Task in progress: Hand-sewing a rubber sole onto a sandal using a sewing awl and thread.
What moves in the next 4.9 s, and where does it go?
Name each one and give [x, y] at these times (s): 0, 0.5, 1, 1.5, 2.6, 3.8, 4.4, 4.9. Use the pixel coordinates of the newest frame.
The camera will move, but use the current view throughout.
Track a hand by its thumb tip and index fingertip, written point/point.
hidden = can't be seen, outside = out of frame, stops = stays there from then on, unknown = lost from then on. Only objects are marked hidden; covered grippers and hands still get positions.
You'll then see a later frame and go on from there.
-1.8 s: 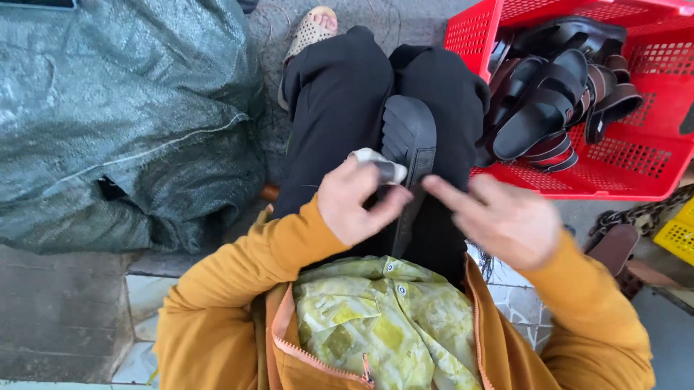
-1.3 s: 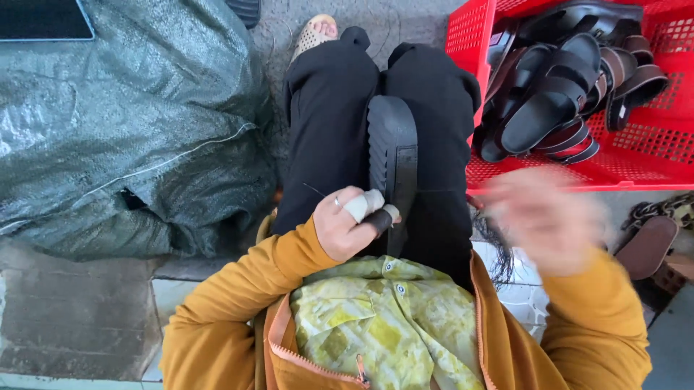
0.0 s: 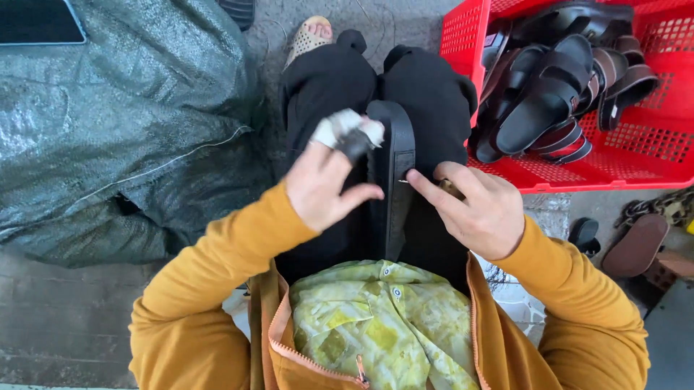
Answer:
black rubber-soled sandal: [390, 173] [390, 178] [393, 181] [388, 179] [388, 174] [394, 187] [393, 179] [394, 166]
wooden-handled sewing awl: [445, 186] [411, 187] [429, 193] [444, 197] [445, 182] [435, 192] [435, 217] [459, 210]
black sewing thread: hidden hidden [301, 196] [310, 185] hidden hidden [321, 192] hidden
left hand: [378, 187]/[373, 125] [396, 206]/[371, 160] [382, 195]/[372, 170] [390, 205]/[393, 208] [316, 83]/[320, 40] [383, 208]/[373, 180] [392, 212]/[392, 214] [379, 178]/[386, 180]
right hand: [440, 188]/[413, 171] [406, 193]/[404, 179] [414, 201]/[401, 182] [445, 202]/[431, 188] [436, 184]/[414, 166] [425, 203]/[407, 185] [463, 209]/[457, 200] [440, 200]/[426, 193]

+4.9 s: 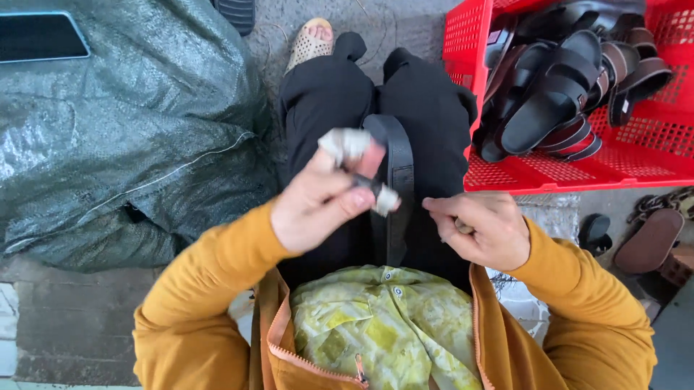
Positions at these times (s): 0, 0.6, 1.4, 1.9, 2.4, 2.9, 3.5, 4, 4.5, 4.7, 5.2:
black rubber-soled sandal: [390, 184] [390, 184] [387, 204] [381, 191] [390, 189] [384, 180] [386, 195] [384, 196] [385, 209] [391, 203] [388, 199]
wooden-handled sewing awl: [460, 224] [446, 183] [419, 197] [432, 207] [432, 197] [424, 201] [443, 189] [415, 185] [479, 213] [446, 191] [466, 190]
black sewing thread: hidden hidden hidden hidden hidden [362, 116] [299, 122] hidden hidden hidden [424, 190]
left hand: [374, 198]/[383, 198] [393, 198]/[383, 147] [376, 213]/[381, 196] [388, 207]/[396, 204] [379, 204]/[365, 186] outside/[336, 31] [389, 199]/[378, 160] [371, 222]/[383, 205] [415, 207]/[404, 204] [406, 224]/[392, 223] [387, 213]/[379, 210]
right hand: [441, 213]/[426, 206] [439, 184]/[413, 171] [417, 205]/[413, 187] [452, 211]/[433, 198] [427, 208]/[425, 160] [424, 184]/[416, 169] [438, 191]/[406, 167] [415, 193]/[406, 174] [488, 213]/[456, 201] [442, 199]/[427, 189] [482, 201]/[473, 176]

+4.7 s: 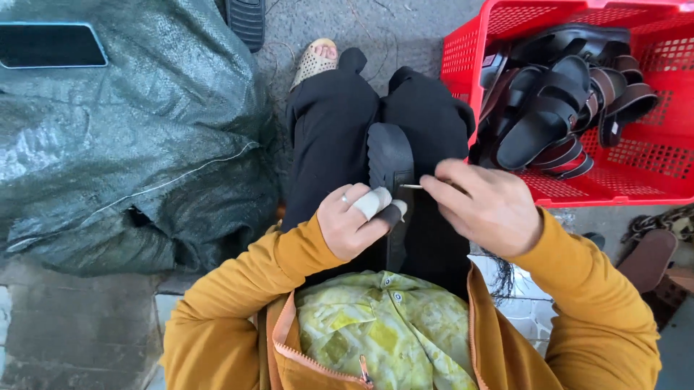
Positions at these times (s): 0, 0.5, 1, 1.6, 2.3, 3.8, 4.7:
wooden-handled sewing awl: [442, 187] [461, 187] [453, 184] [439, 162] [591, 167] hidden [508, 189]
black sewing thread: hidden [422, 186] hidden hidden hidden [298, 142] hidden
left hand: [405, 217]/[392, 217] [387, 209]/[380, 204] [418, 216]/[407, 201] [415, 185]/[391, 194] [384, 196]/[367, 180] [395, 202]/[369, 175] [409, 192]/[402, 185]
right hand: [439, 195]/[424, 186] [477, 198]/[467, 173] [437, 187]/[437, 167] [452, 168]/[440, 156] [572, 165]/[566, 158] [416, 202]/[402, 179] [502, 196]/[456, 176]

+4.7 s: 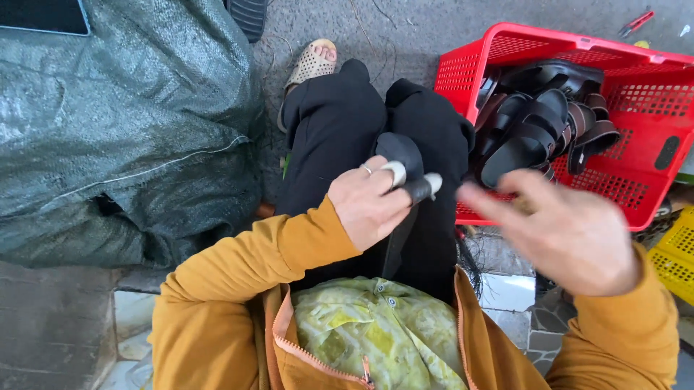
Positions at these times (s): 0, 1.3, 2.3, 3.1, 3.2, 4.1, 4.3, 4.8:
wooden-handled sewing awl: [516, 204] [437, 201] [447, 194] [426, 186] [426, 187] [425, 188] [479, 196] [449, 233]
black sewing thread: hidden [394, 122] [313, 127] hidden hidden hidden hidden [445, 181]
left hand: [421, 199]/[415, 190] [372, 2]/[384, 46] [411, 204]/[393, 164] [384, 191]/[387, 176] [380, 180]/[381, 167] [389, 194]/[387, 163] [411, 189]/[401, 178] [417, 207]/[410, 203]
right hand: [508, 210]/[467, 186] [431, 188]/[429, 174] [442, 197]/[419, 178] [420, 193]/[424, 172] [420, 193]/[423, 173] [425, 195]/[418, 175] [476, 202]/[446, 175] [425, 228]/[426, 222]

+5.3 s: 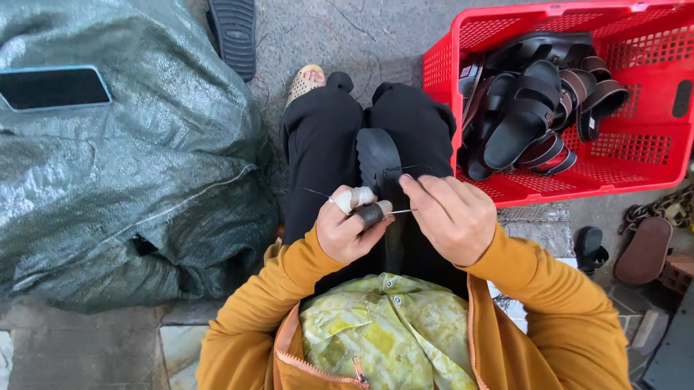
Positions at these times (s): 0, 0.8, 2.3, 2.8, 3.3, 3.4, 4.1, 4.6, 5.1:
black rubber-soled sandal: [383, 190] [381, 196] [381, 196] [381, 196] [381, 196] [381, 196] [381, 196] [381, 196] [367, 218]
wooden-handled sewing awl: [410, 211] [428, 208] [453, 210] hidden hidden hidden hidden hidden hidden
black sewing thread: [319, 193] [335, 168] hidden hidden [351, 193] [349, 196] [349, 207] [313, 225] hidden
red thread snips: hidden hidden hidden [413, 173] [393, 164] [393, 165] [395, 171] [438, 158] [419, 313]
left hand: [389, 215]/[389, 204] [271, 160]/[300, 144] [394, 181]/[378, 174] [376, 170]/[364, 165] [371, 172]/[362, 165] [369, 173]/[361, 166] [332, 201]/[305, 190] [262, 199]/[239, 190] [318, 190]/[368, 202]
right hand: [405, 193]/[400, 177] [413, 208]/[404, 210] [467, 220]/[469, 222] [434, 178]/[424, 166] [397, 170]/[397, 151] [398, 169]/[397, 151] [400, 174]/[396, 151] [407, 174]/[424, 149] [403, 289]/[388, 279]

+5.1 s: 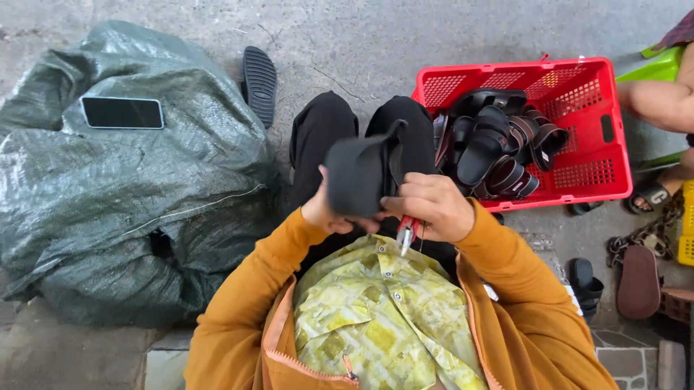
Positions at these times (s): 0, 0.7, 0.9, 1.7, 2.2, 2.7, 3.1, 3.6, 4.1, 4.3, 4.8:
black rubber-soled sandal: [363, 175] [376, 148] [380, 156] stops
wooden-handled sewing awl: hidden hidden hidden hidden hidden [446, 199] [446, 203] [420, 209] [403, 213] [401, 213] [389, 217]
black sewing thread: hidden hidden hidden hidden hidden [357, 208] [358, 188] [348, 209] hidden hidden hidden
red thread snips: [408, 232] [410, 192] [408, 192] [449, 197] hidden hidden hidden hidden hidden hidden hidden
left hand: [325, 170]/[367, 189] [364, 179]/[350, 136] [370, 186]/[362, 147] [364, 227]/[343, 183] [352, 215]/[342, 183] [364, 202]/[358, 174] [343, 186]/[343, 165] [371, 211]/[358, 180] [383, 231]/[370, 185] [385, 232]/[371, 189] [389, 237]/[374, 186]
right hand: [392, 207]/[380, 205] [391, 201]/[391, 194] [389, 190]/[394, 197] [458, 200]/[454, 190] [438, 208]/[435, 200] [443, 205]/[442, 198] [445, 208]/[446, 193] [425, 220]/[417, 190] [400, 220]/[384, 210] [404, 219]/[386, 211] [390, 226]/[389, 214]

